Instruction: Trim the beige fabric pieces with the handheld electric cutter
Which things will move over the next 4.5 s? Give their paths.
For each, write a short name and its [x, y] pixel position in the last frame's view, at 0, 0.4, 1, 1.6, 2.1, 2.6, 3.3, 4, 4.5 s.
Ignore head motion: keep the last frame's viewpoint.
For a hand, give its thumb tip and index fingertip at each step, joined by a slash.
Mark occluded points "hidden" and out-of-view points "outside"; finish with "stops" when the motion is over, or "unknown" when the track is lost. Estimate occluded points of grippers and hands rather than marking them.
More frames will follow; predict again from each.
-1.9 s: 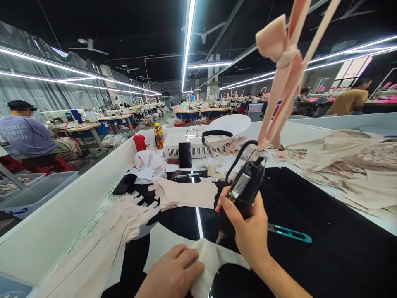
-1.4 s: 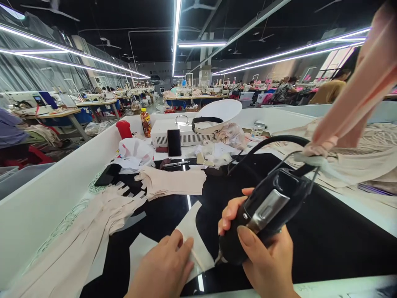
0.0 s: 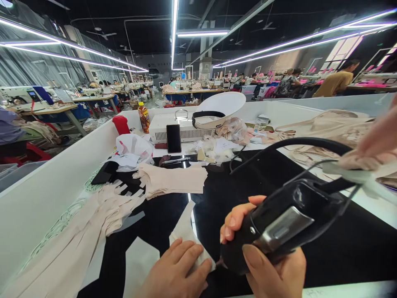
black handheld electric cutter: [282, 225] [269, 207] [254, 200] [251, 198] [263, 210] [278, 223] [275, 214] [256, 207] [262, 214]
beige fabric piece: [175, 252] [177, 251] [178, 250] [179, 250] [187, 261] [191, 265] [193, 266] [194, 265] [204, 270]
left hand: [206, 274]/[210, 260] [208, 276]/[211, 260] [210, 283]/[214, 258] [209, 283]/[212, 258] [190, 283]/[193, 266] [209, 280]/[213, 270] [209, 285]/[212, 268] [207, 283]/[210, 267] [202, 273]/[205, 271]
right hand: [244, 241]/[251, 207] [237, 217]/[246, 192] [225, 206]/[236, 186] [220, 207]/[234, 185] [229, 219]/[240, 193] [236, 233]/[246, 202] [237, 223]/[247, 196] [223, 214]/[235, 191] [227, 224]/[239, 198]

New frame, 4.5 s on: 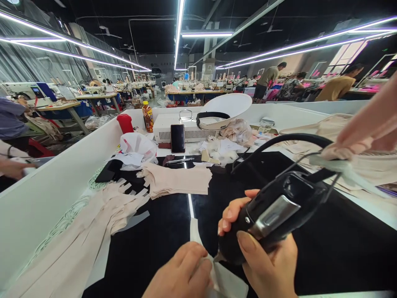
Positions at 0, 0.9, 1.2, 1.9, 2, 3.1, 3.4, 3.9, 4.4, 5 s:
black handheld electric cutter: [273, 216] [276, 219] [276, 218] [261, 209] [260, 206] [255, 210] [258, 212] [245, 201] [235, 194] [226, 191]
beige fabric piece: [208, 272] [207, 270] [206, 269] [210, 272] [210, 272] [206, 272] [206, 272] [206, 270] [205, 268] [203, 265]
left hand: [206, 274]/[209, 272] [203, 273]/[206, 259] [204, 280]/[205, 260] [200, 279]/[208, 261] [200, 279]/[208, 261] [191, 257]/[200, 258] [192, 265]/[202, 258] [194, 266]/[200, 258] [192, 266]/[201, 257] [188, 263]/[200, 253]
right hand: [237, 226]/[248, 200] [240, 223]/[249, 199] [240, 224]/[249, 199] [230, 213]/[239, 194] [229, 211]/[240, 191] [220, 218]/[234, 195] [222, 221]/[236, 197] [213, 208]/[225, 188] [207, 200]/[218, 187] [199, 196]/[213, 183]

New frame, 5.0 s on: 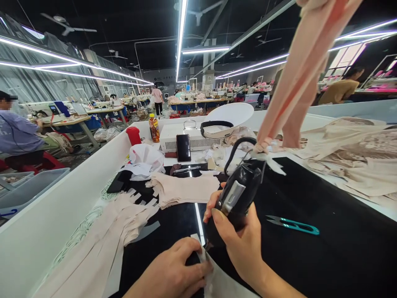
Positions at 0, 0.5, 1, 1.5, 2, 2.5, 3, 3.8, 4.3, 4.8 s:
black handheld electric cutter: [236, 199] [244, 180] [292, 181] stops
beige fabric piece: [217, 281] [220, 285] [237, 293] [264, 296] [194, 261] [191, 247] [188, 199] [180, 191] [186, 191] [186, 191]
left hand: [201, 278]/[213, 268] [190, 244]/[201, 239] [193, 239]/[202, 249] [184, 229]/[195, 237] [162, 238]/[170, 233] [165, 233]/[175, 220] [168, 185]/[166, 187] [135, 190]/[136, 188] [119, 213]/[112, 219] [116, 218]/[108, 225]
right hand: [210, 206]/[222, 192] [224, 197]/[232, 185] [230, 223]/[222, 219] [210, 246]/[212, 259] [213, 238]/[203, 229] [216, 236]/[204, 226] [206, 191]/[208, 197] [202, 189]/[196, 189] [196, 204]/[192, 208] unknown

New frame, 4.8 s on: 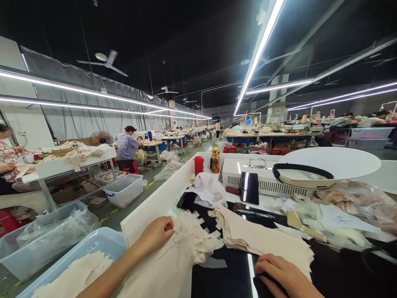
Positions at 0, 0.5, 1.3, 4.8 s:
beige fabric piece: [167, 258] [181, 256] outside outside
left hand: [178, 230]/[171, 232] [188, 238]/[185, 241] outside outside

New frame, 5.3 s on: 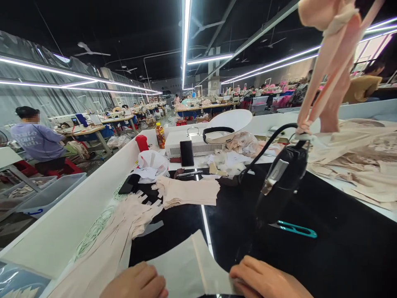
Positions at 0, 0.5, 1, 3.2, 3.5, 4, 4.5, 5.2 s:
black handheld electric cutter: [281, 184] [281, 184] [266, 187] [246, 190] [248, 190] [245, 193] [246, 191] [240, 194]
beige fabric piece: [192, 259] [189, 266] [193, 264] hidden [194, 269] stops

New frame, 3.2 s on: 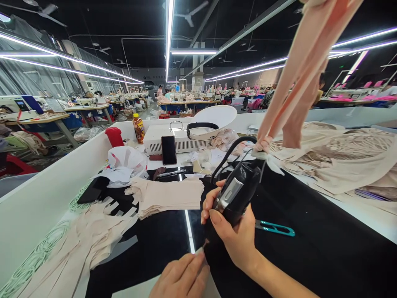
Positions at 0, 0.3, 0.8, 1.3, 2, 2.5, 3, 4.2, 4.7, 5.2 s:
black handheld electric cutter: [234, 197] [237, 197] [233, 198] [234, 196] [229, 201] [228, 201] [250, 189] [270, 229] [273, 229] [280, 243]
beige fabric piece: hidden [174, 287] [173, 288] [174, 287] [173, 289] [172, 289] [174, 285] hidden hidden [157, 275]
right hand: [206, 205]/[219, 191] [211, 204]/[221, 187] [205, 205]/[217, 190] [205, 204]/[217, 190] [204, 210]/[213, 194] [201, 209]/[211, 196] [214, 209]/[230, 188] [242, 241]/[245, 226] [244, 239]/[247, 230] [251, 250]/[252, 241]

